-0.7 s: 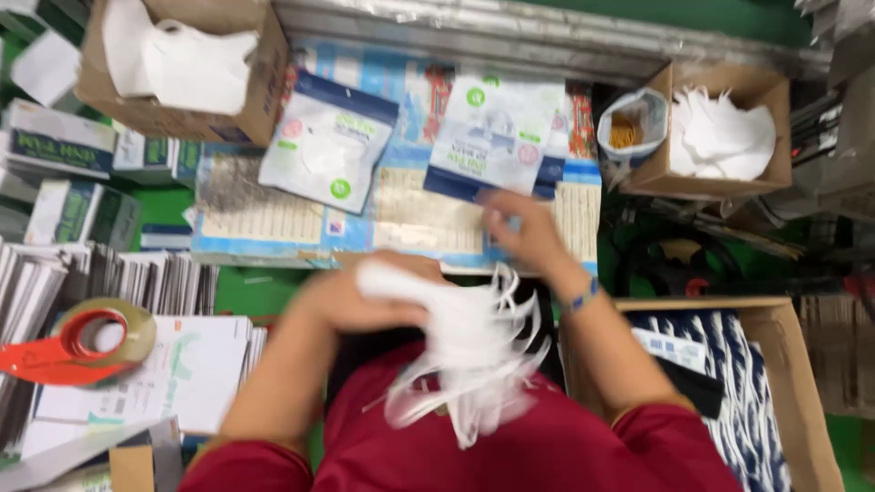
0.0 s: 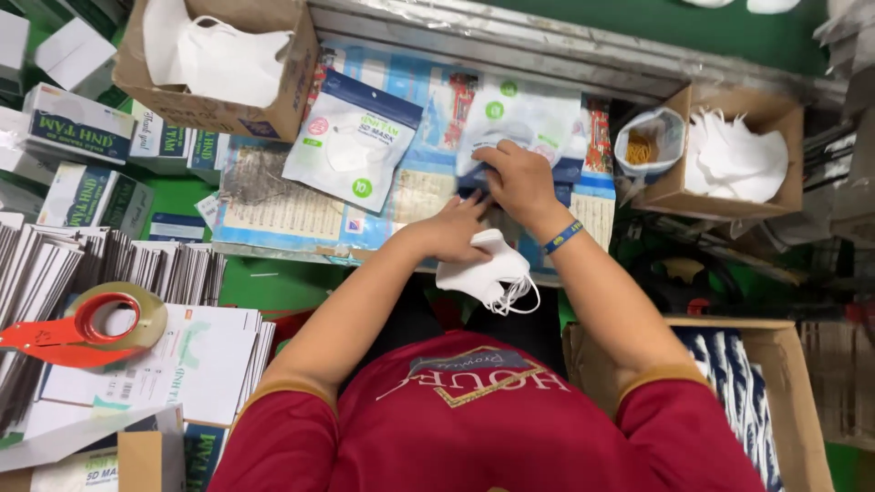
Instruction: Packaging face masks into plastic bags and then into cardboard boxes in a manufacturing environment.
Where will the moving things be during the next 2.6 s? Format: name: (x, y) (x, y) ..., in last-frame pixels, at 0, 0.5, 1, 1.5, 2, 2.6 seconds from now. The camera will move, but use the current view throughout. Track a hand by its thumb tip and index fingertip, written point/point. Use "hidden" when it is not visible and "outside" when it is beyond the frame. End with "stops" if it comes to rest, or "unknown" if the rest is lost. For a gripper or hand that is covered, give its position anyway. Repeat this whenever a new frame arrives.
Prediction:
stack of white face masks: (485, 272) (449, 215) hidden hidden hidden hidden
plastic mask bag with navy top: (517, 133) (533, 183) (487, 271) (505, 332) (480, 308) (388, 180)
left hand: (481, 261)/(489, 242) (449, 215)/(446, 206) (453, 268)/(475, 264) (478, 334)/(479, 328) (460, 292)/(448, 285) (352, 118)/(345, 102)
right hand: (489, 177)/(479, 157) (480, 203)/(477, 184) (450, 311)/(431, 276) (488, 320)/(489, 310) (500, 281)/(493, 274) (455, 143)/(460, 165)

